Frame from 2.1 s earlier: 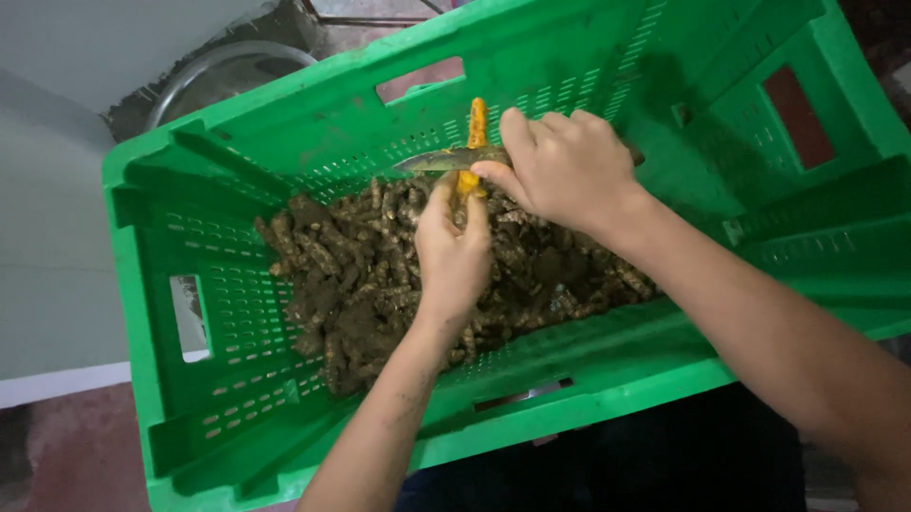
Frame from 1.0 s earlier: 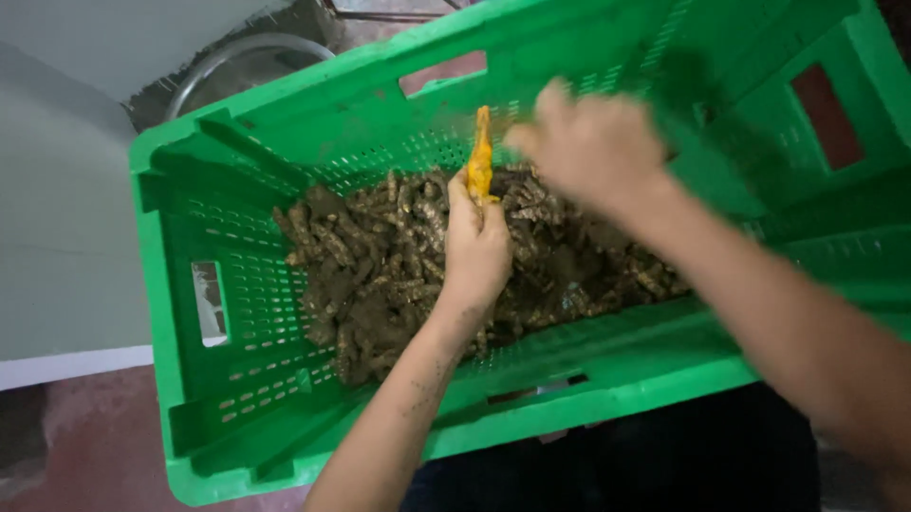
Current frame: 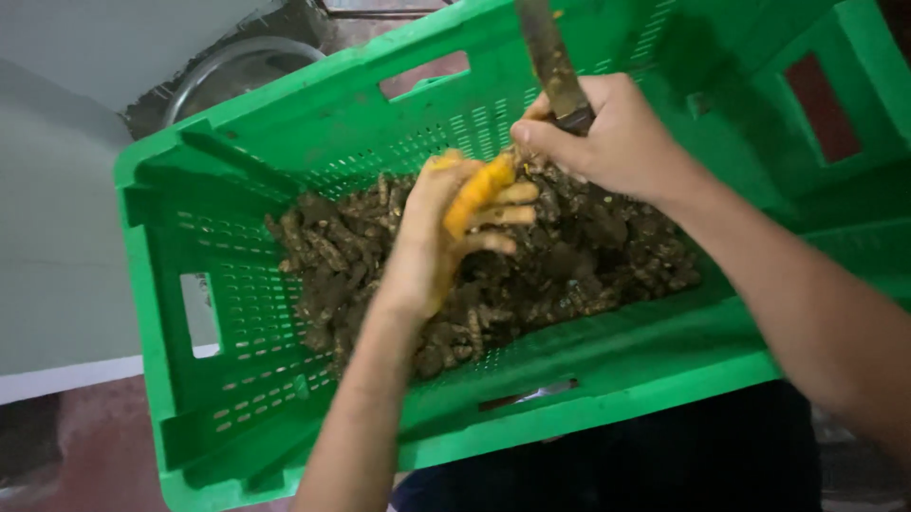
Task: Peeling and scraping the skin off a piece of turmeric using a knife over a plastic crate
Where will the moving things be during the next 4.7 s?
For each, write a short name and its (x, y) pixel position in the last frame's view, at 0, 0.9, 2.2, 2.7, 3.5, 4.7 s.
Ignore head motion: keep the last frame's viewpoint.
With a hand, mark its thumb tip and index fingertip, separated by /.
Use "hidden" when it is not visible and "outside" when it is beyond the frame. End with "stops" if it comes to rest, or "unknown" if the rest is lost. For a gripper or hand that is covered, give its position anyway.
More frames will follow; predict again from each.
partly peeled turmeric root: (484, 186) (474, 163) (474, 178) (475, 170) (467, 169) (493, 173)
small knife: (564, 88) (493, 165) (538, 80) (496, 178) (506, 143) (508, 165)
left hand: (464, 163)/(500, 172) (488, 177)/(481, 207) (480, 183)/(501, 169) (487, 185)/(474, 170) (481, 181)/(461, 161) (509, 188)/(497, 178)
right hand: (517, 130)/(529, 137) (497, 169)/(530, 151) (538, 79)/(574, 73) (507, 184)/(524, 166) (508, 157)/(532, 137) (516, 169)/(540, 148)

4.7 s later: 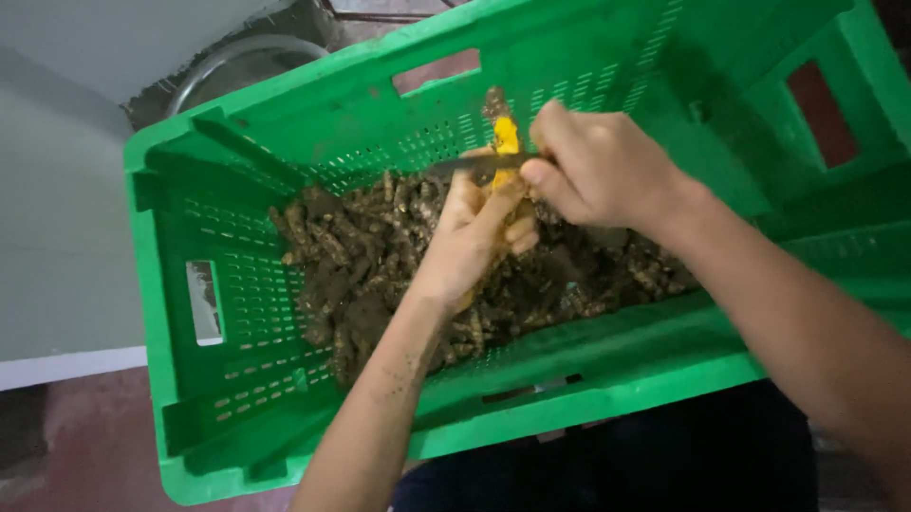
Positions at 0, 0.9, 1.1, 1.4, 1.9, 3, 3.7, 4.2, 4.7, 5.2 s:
partly peeled turmeric root: (505, 168) (497, 170) (500, 166) (507, 173) (492, 165) (501, 165) (503, 188) (498, 185) (508, 200) (514, 198)
small knife: (518, 162) (509, 193) (508, 187) (522, 153) (503, 185) (508, 186) (519, 174) (517, 158) (523, 184) (557, 116)
left hand: (521, 183)/(508, 174) (509, 188)/(508, 174) (517, 200)/(512, 186) (516, 185)/(519, 181) (487, 189)/(497, 175) (512, 196)/(510, 176) (515, 200)/(516, 209) (507, 196)/(508, 199) (512, 209)/(532, 225) (524, 207)/(526, 219)
right hand: (526, 166)/(550, 147) (520, 203)/(548, 178) (517, 197)/(546, 173) (529, 160)/(555, 149) (512, 198)/(539, 177) (513, 197)/(543, 170) (519, 184)/(546, 153) (515, 164)/(543, 136) (524, 194)/(555, 168) (557, 129)/(588, 110)

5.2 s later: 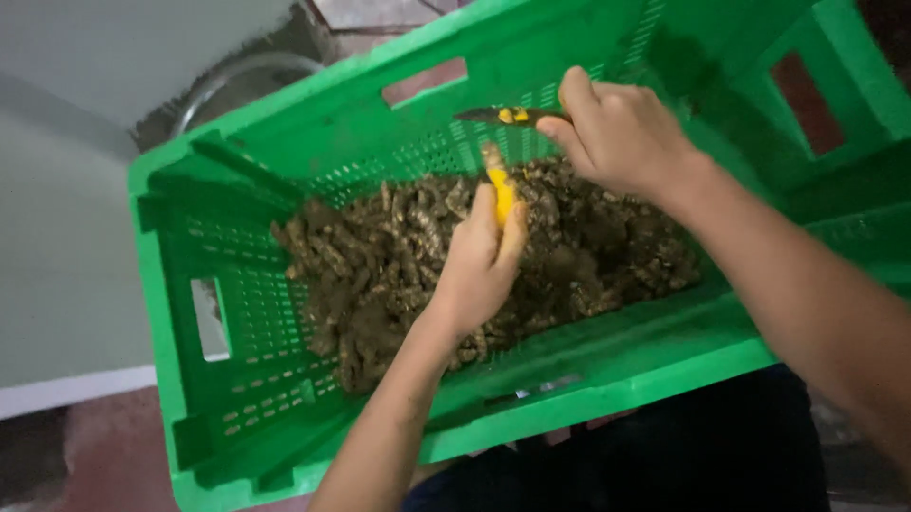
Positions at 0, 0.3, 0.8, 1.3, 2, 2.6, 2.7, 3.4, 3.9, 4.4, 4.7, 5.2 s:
partly peeled turmeric root: (504, 199) (499, 207) (473, 190) (485, 202) (490, 208) (499, 211) (498, 211) (492, 202) (491, 200) (497, 207) (493, 208) (496, 215)
small knife: (542, 117) (511, 197) (532, 130) (514, 178) (496, 192) (507, 183) (507, 188) (509, 176) (502, 183) (516, 156) (502, 171) (497, 189)
left hand: (513, 207)/(517, 219) (516, 213)/(512, 218) (491, 195)/(492, 209) (496, 207)/(497, 220) (510, 216)/(483, 234) (512, 222)/(491, 218) (510, 223)/(491, 228) (505, 217)/(484, 219) (499, 211)/(483, 216) (502, 222)/(480, 227) (498, 228)/(476, 228) (492, 232)/(473, 230)
right hand: (542, 129)/(573, 109) (511, 208)/(533, 174) (535, 140)/(567, 117) (516, 190)/(538, 161) (498, 202)/(518, 154) (512, 193)/(538, 162) (509, 201)/(533, 170) (513, 182)/(536, 143) (506, 193)/(531, 150) (520, 158)/(546, 125) (505, 175)/(532, 142) (501, 197)/(525, 170)

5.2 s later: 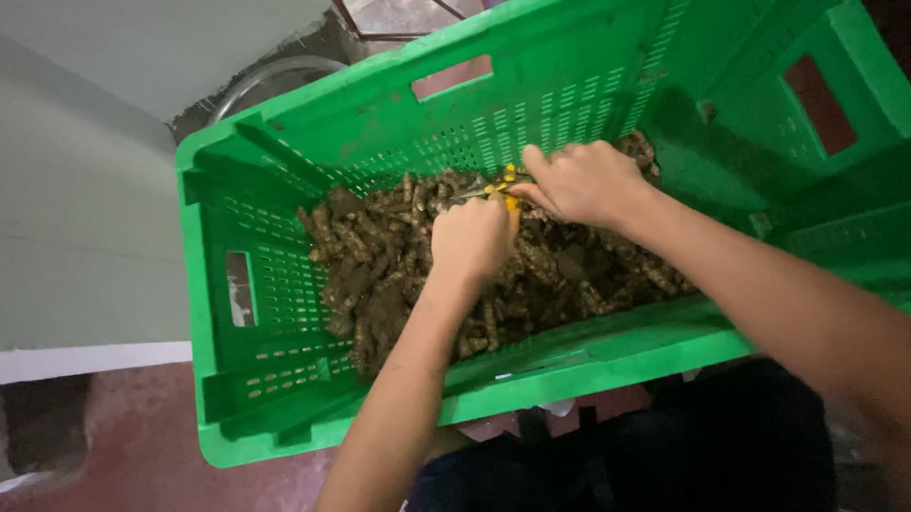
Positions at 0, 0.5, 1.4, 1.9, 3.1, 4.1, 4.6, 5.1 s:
partly peeled turmeric root: (512, 206) (496, 206) (487, 196) (489, 217) (496, 180) (491, 193) stops
small knife: (515, 181) (514, 166) (510, 178) (510, 189) (515, 165) (504, 130) hidden hidden
left hand: (508, 222)/(490, 220) (494, 221)/(462, 190) (501, 198)/(508, 198) (497, 219)/(498, 222) (491, 190)/(495, 204) (483, 153)/(493, 170) (476, 164)/(503, 172) (478, 162)/(507, 175)
right hand: (519, 188)/(542, 164) (519, 171)/(543, 139) (509, 190)/(532, 164) (515, 199)/(531, 168) (520, 170)/(539, 134) (520, 151)/(528, 102) unknown

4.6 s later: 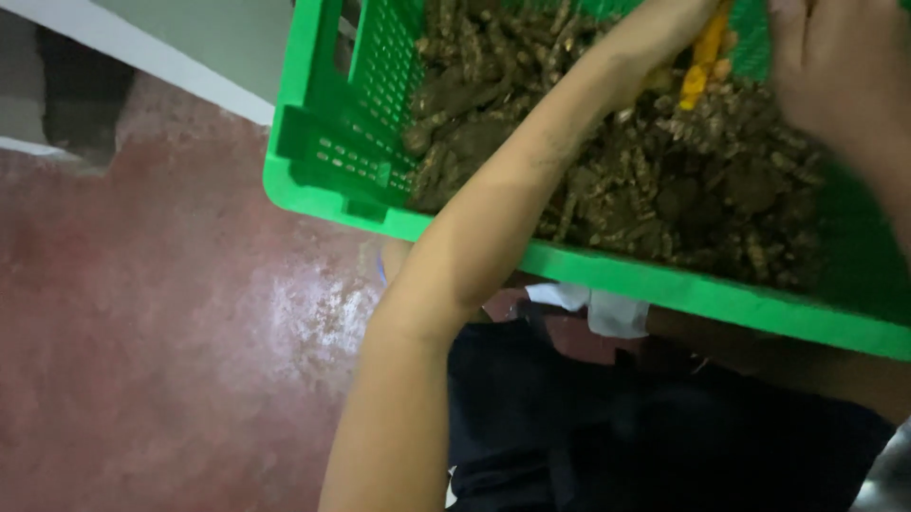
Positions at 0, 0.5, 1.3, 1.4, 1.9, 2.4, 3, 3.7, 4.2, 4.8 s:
partly peeled turmeric root: (709, 43) (716, 44) (735, 45) (738, 44) (718, 86) (709, 59) (717, 50) (715, 39) (742, 27) (728, 12)
small knife: hidden hidden outside outside (749, 42) outside (753, 14) (740, 8) outside outside
left hand: outside/(743, 22) outside/(748, 27) outside/(767, 21) outside/(765, 14) (734, 33)/(736, 66) (729, 21)/(730, 29) (741, 12)/(746, 23) (717, 7)/(718, 21) outside/(758, 10) outside/(716, 9)

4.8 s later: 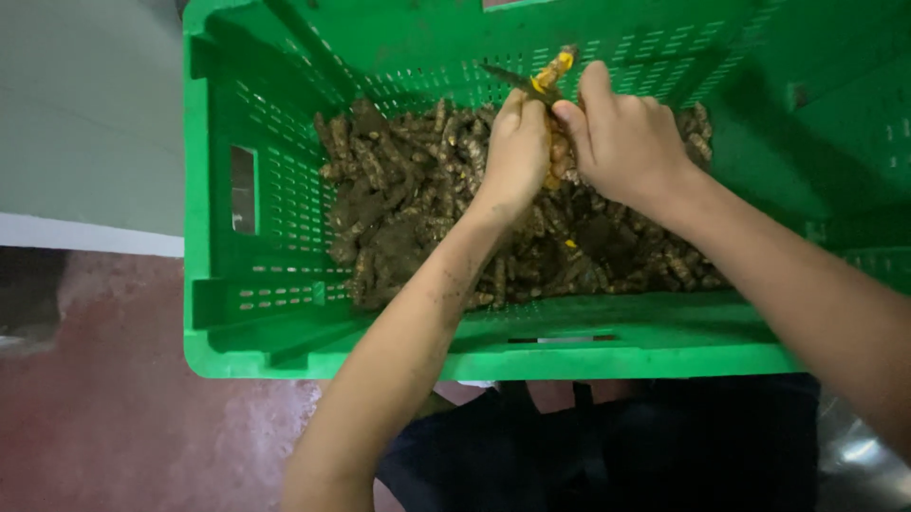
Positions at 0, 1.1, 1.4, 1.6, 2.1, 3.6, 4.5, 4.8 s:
partly peeled turmeric root: (549, 114) (544, 115) (558, 102) (545, 92) (548, 87) (551, 116) (549, 119) (543, 124)
small knife: (548, 98) (611, 23) (573, 73) (558, 88) (552, 81) (568, 77) (574, 77) (582, 79)
left hand: (539, 105)/(539, 114) (533, 89)/(553, 98) (543, 82)/(553, 84) (545, 84)/(554, 86) (548, 82)/(553, 95) (544, 79)/(562, 105) (542, 87)/(557, 94) (537, 94)/(547, 102)
right hand: (561, 114)/(583, 100) (614, 45)/(655, 23) (585, 77)/(610, 74) (569, 92)/(597, 72) (566, 94)/(592, 71) (564, 88)/(606, 53) (583, 87)/(614, 79) (584, 89)/(619, 70)

